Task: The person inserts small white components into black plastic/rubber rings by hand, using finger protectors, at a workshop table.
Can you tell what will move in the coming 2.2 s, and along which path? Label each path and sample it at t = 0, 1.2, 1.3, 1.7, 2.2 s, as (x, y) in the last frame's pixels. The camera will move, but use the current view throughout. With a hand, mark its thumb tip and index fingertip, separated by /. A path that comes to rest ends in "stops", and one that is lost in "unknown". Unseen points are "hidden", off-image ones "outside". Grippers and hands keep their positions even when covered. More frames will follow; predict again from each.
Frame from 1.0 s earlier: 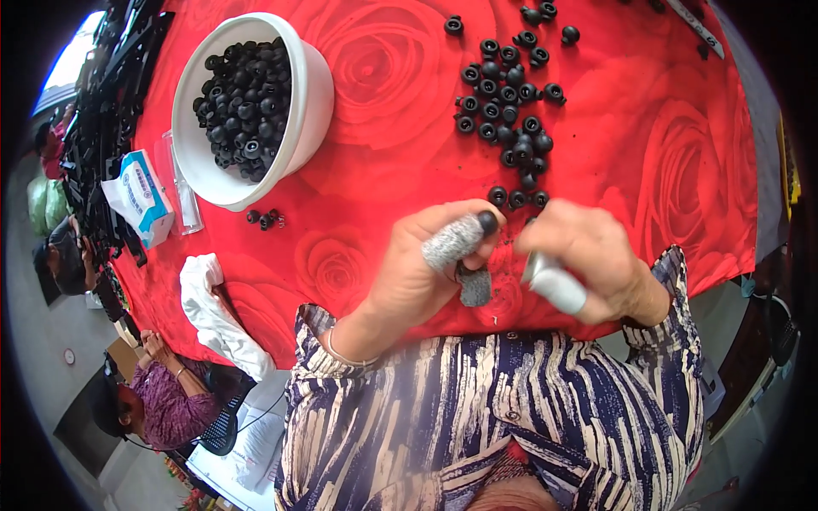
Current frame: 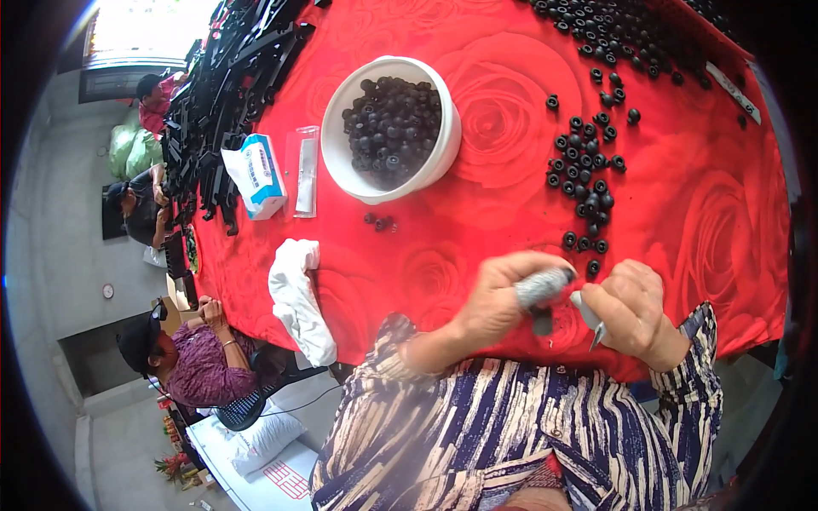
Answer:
small metal blade tool: (598, 335) (611, 286) (604, 280) (597, 285) (596, 299)
left hand: (551, 275)/(562, 267) (561, 267)/(571, 248) (558, 265)/(576, 250) (559, 272)/(580, 263) (561, 275)/(576, 267)
right hand: (583, 295)/(587, 284) (592, 276)/(595, 248) (583, 277)/(586, 249) (577, 283)/(581, 256) (577, 292)/(581, 260)

